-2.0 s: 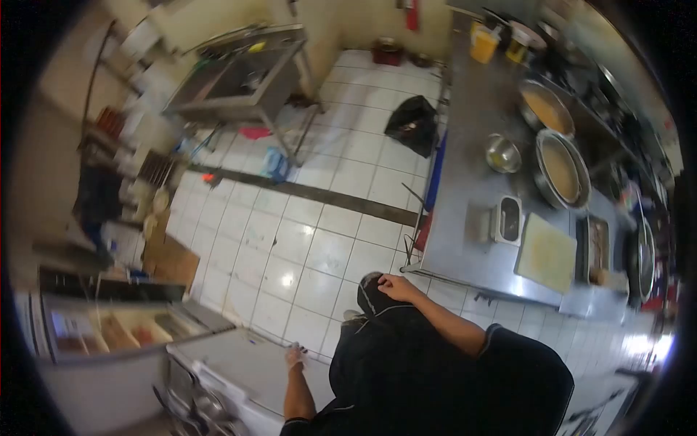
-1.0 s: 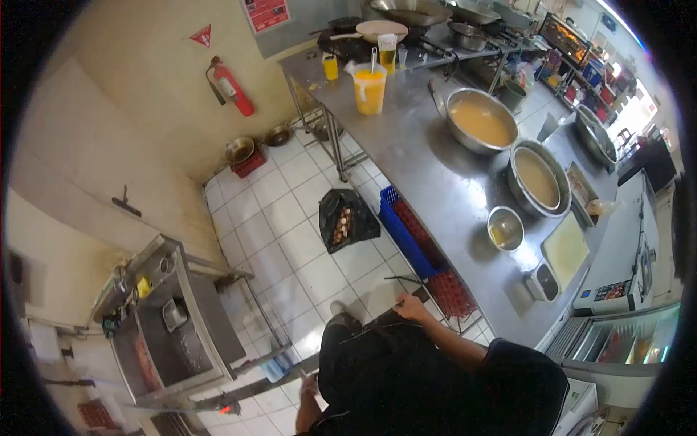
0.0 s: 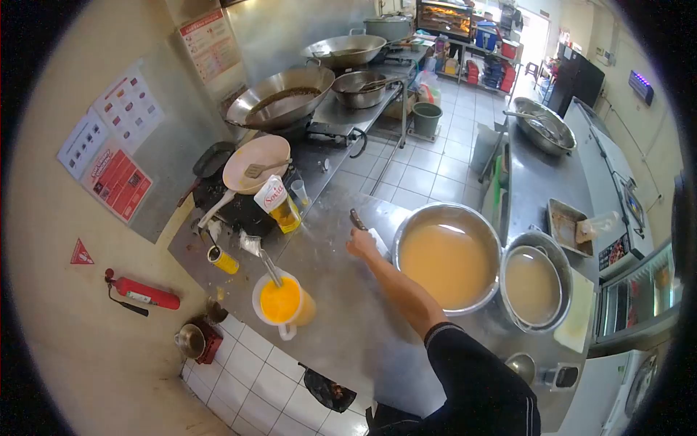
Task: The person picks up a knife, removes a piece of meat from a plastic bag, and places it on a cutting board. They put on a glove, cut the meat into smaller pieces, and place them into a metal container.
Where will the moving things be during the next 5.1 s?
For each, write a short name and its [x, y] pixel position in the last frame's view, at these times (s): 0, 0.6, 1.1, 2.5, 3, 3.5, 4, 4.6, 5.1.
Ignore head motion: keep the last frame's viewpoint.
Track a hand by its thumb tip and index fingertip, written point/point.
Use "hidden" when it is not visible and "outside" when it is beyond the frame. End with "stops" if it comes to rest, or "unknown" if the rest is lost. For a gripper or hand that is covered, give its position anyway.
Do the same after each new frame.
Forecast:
large kitchen knife: [371, 234] [348, 223] [340, 249] hidden hidden hidden hidden [652, 317] [640, 273]
left hand: [325, 393]/[321, 391] [320, 389]/[315, 388] [320, 411]/[314, 405] unknown
right hand: [347, 244]/[352, 234] [348, 224]/[350, 218] [330, 221]/[331, 207] unknown

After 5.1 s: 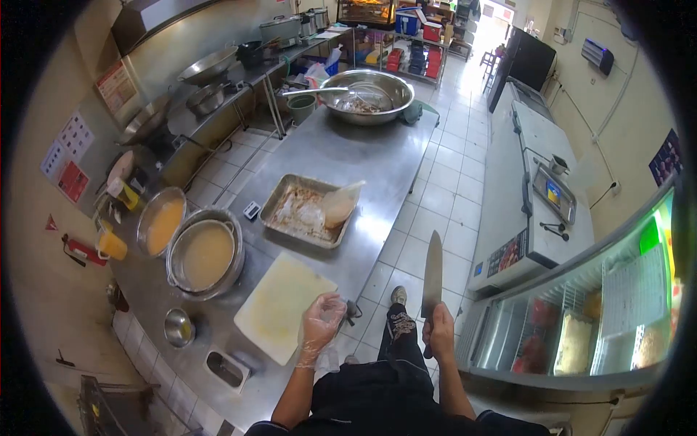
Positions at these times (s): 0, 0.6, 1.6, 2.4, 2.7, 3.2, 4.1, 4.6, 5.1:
large kitchen knife: [432, 289] [455, 177] [456, 185] [454, 190] [459, 194] [467, 198] [468, 198] [466, 203] [465, 204]
clear plastic bag of meat: [341, 204] [340, 195] [343, 205] [349, 207] [356, 204] [345, 210] [344, 205] [346, 208] [332, 216]
left hand: [344, 307]/[338, 295] [353, 192]/[343, 179] [341, 188]/[342, 190] [357, 209]/[351, 206] [369, 205]/[359, 201] [349, 202]/[348, 203] [359, 198]/[358, 197] [356, 211]/[362, 200] [343, 213]/[342, 207]
right hand: [439, 304]/[429, 314] [461, 184]/[458, 196] [461, 192]/[458, 202] [458, 199]/[456, 209] [460, 204]/[460, 213] [465, 205]/[465, 214] [462, 210]/[465, 216] [458, 216]/[464, 221] [457, 216]/[461, 222]

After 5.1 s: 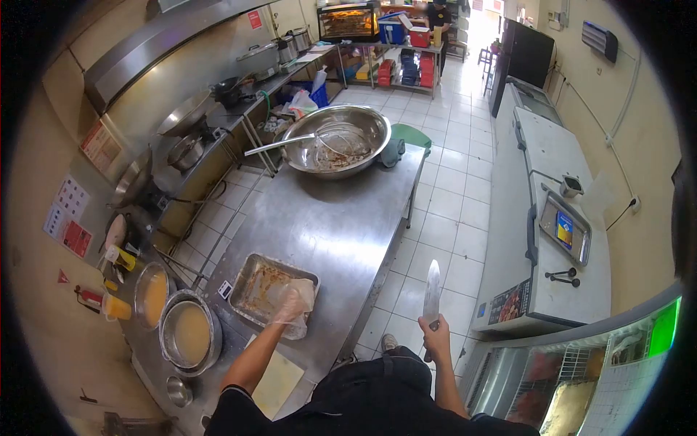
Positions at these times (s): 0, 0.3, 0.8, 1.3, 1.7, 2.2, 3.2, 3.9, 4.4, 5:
large kitchen knife: [432, 300] [440, 303] [442, 302] [443, 304] [444, 307] [430, 299] [405, 289] [373, 291] [341, 352] [307, 395]
clump of raw meat: hidden hidden hidden hidden hidden hidden [264, 291] [218, 363] [221, 395] [228, 400]
left hand: [307, 296]/[307, 289] [309, 293]/[306, 291] [312, 304]/[312, 297] [312, 299]/[309, 295] [307, 293]/[308, 293] [290, 299]/[288, 287] [267, 294]/[264, 291] [219, 359]/[216, 358] [220, 395]/[221, 392] [228, 394]/[209, 379]
right hand: [420, 319]/[427, 321] [425, 322]/[433, 323] [428, 320]/[436, 324] [428, 322]/[435, 326] [429, 323]/[438, 327] [424, 314]/[431, 318] [405, 303]/[412, 304] [379, 303]/[388, 303] [349, 361]/[360, 361] [319, 401]/[331, 401]

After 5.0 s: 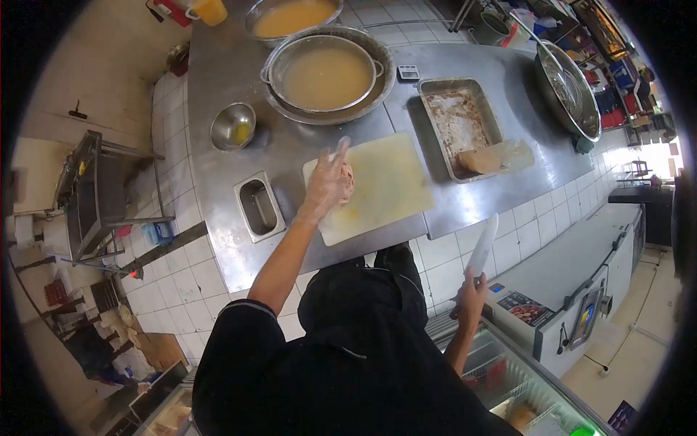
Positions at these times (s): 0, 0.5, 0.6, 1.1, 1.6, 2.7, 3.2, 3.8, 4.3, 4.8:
large kitchen knife: [479, 256] [457, 225] [438, 207] [403, 178] [406, 194] stops
left hand: [344, 176]/[343, 141] [290, 129]/[320, 111] [275, 128]/[300, 106] [243, 161]/[270, 118] [294, 130]/[288, 107] [124, 251]/[108, 117] unknown
right hand: [470, 267]/[469, 273] [433, 251]/[444, 242] [422, 232]/[442, 217] [389, 209]/[412, 190] [331, 223]/[327, 216] [289, 221]/[285, 212] [248, 194]/[245, 168] [293, 229]/[304, 200] [273, 261]/[266, 267] [414, 226]/[434, 205]

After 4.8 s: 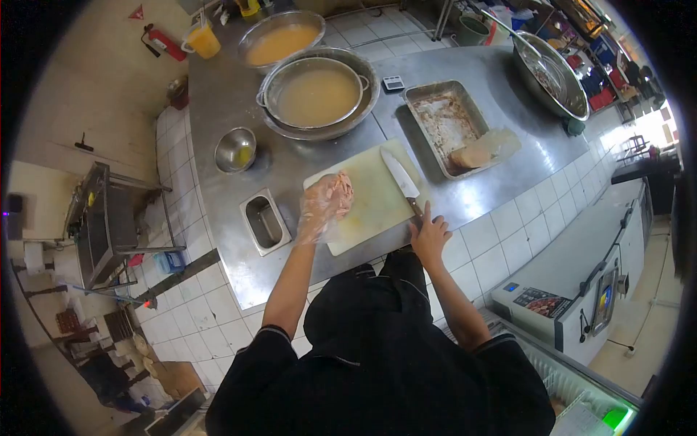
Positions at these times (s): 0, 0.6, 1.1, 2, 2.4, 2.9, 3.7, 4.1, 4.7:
large kitchen knife: [404, 182] [415, 168] [458, 149] [479, 142] [485, 152] [490, 159] [466, 169] [432, 177] [422, 179]
strip of raw meat: hidden hidden hidden [391, 147] [388, 183] [387, 185] [397, 181] [394, 184] [385, 183]
left hand: [340, 189]/[333, 176] [342, 174]/[341, 173] [334, 174]/[332, 174] [389, 142]/[386, 140] [364, 190]/[358, 183] [398, 189]/[383, 186] [402, 170]/[401, 175] [396, 180]/[390, 180] [378, 185]/[374, 173]
right hand: [415, 226]/[431, 202] [419, 218]/[425, 188] [443, 193]/[449, 178] [463, 191]/[465, 193] [469, 202]/[470, 200] [472, 210]/[472, 213] [454, 200]/[457, 201] [429, 206]/[434, 204] [424, 213]/[428, 211]

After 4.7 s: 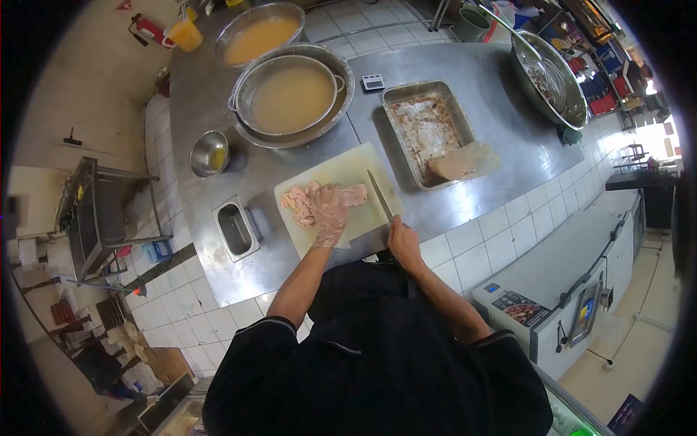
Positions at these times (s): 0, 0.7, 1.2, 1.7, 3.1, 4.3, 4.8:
large kitchen knife: [382, 201] [365, 193] [351, 171] [357, 178] [357, 175] [369, 191] [375, 196]
left hand: [344, 197]/[339, 185] [349, 207]/[350, 194] [349, 209]/[353, 193] [350, 205]/[351, 193] [348, 204]/[351, 192] stops
right hand: [391, 226]/[396, 224] [374, 219]/[377, 217] [361, 193]/[364, 190] [368, 202]/[370, 201] [368, 202]/[371, 195] [370, 213]/[375, 213] [374, 217]/[378, 221]

